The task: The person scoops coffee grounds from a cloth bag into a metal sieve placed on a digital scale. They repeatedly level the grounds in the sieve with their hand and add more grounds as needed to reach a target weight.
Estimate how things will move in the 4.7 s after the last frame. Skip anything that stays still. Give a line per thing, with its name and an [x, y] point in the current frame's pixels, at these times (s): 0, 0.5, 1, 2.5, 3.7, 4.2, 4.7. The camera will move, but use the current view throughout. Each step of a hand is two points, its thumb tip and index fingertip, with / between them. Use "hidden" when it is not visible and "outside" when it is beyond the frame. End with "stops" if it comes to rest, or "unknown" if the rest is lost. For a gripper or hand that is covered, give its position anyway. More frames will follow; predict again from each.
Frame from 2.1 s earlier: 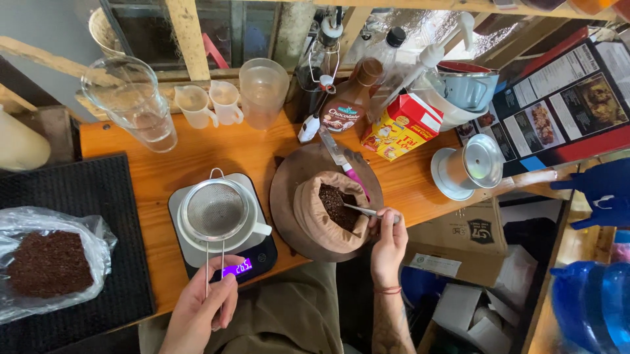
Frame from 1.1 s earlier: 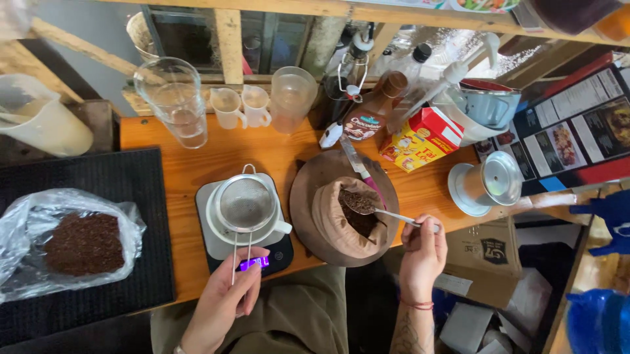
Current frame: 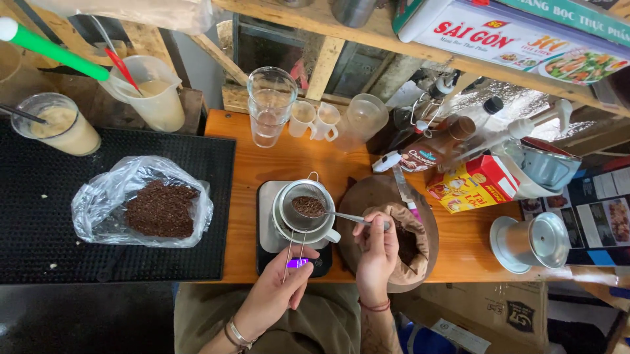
long metal spoon: [342, 215] [341, 218] [343, 222] [428, 236] [439, 249] [438, 249] [418, 231]
right hand: [381, 220]/[368, 223] [374, 226]/[359, 226] [369, 243]/[352, 243] [456, 247]/[441, 244] [471, 258]/[458, 257] [476, 259]/[461, 257] [462, 240]/[447, 239]

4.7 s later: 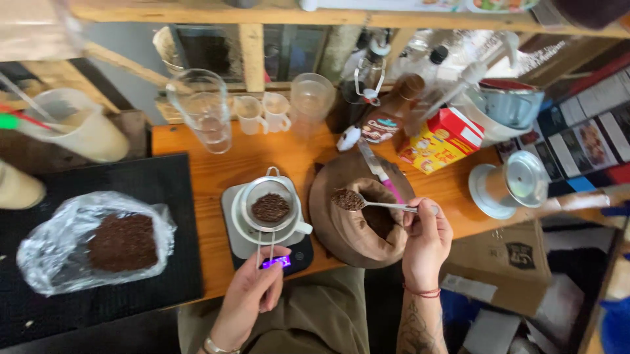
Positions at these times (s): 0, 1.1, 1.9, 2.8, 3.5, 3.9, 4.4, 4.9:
metal mesh sieve: [269, 205] [266, 211] [267, 210] [267, 206] [270, 217] [263, 216] stops
long metal spoon: [382, 205] [308, 204] [309, 209] [367, 205] [381, 223] stops
left hand: [278, 262]/[290, 254] [277, 265]/[289, 259] [277, 264]/[290, 257] [270, 259]/[285, 268] [267, 268]/[281, 282] [261, 267]/[278, 279] stops
right hand: [426, 204]/[411, 207] [337, 212]/[324, 210] [342, 229]/[327, 232] [372, 242]/[378, 217] [288, 273]/[304, 220] [283, 276]/[298, 217] [282, 271]/[296, 216] [285, 275]/[304, 214]

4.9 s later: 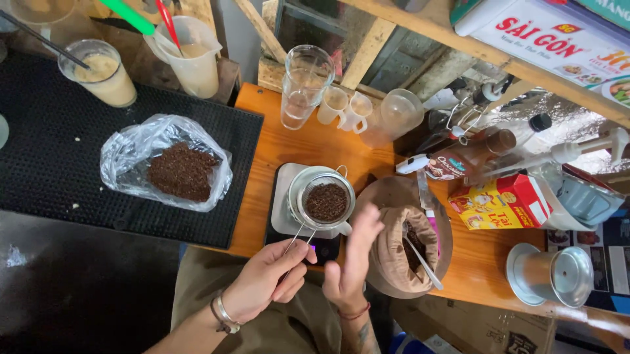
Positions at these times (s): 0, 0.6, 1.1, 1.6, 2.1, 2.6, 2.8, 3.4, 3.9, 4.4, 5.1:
metal mesh sieve: [327, 202] [323, 199] [324, 200] [323, 198] [325, 201] [317, 196] [319, 199] stops
right hand: [331, 263]/[367, 215] [327, 258]/[358, 214] [327, 257]/[365, 214] [326, 252]/[358, 210] [325, 254]/[366, 212] [322, 240]/[333, 203] [319, 233]/[324, 204] [316, 230]/[322, 204] [310, 227]/[320, 204] [305, 232]/[316, 209] [309, 228]/[318, 205]

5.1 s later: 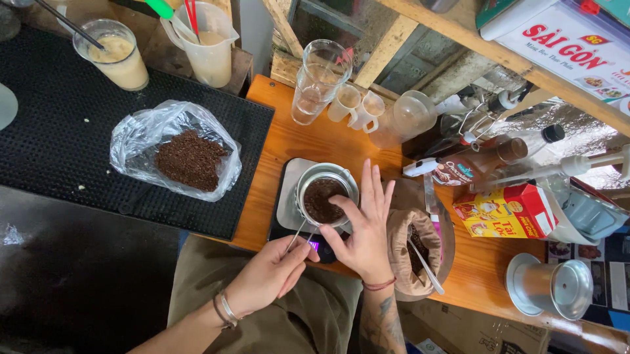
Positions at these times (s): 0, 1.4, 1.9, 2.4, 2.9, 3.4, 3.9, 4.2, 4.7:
right hand: [318, 225]/[327, 202] [313, 233]/[318, 205] [320, 225]/[326, 201] [316, 227]/[320, 200] [317, 229]/[319, 201] [335, 234]/[341, 190] [339, 262]/[383, 209] [325, 252]/[376, 204] [324, 254]/[370, 212]

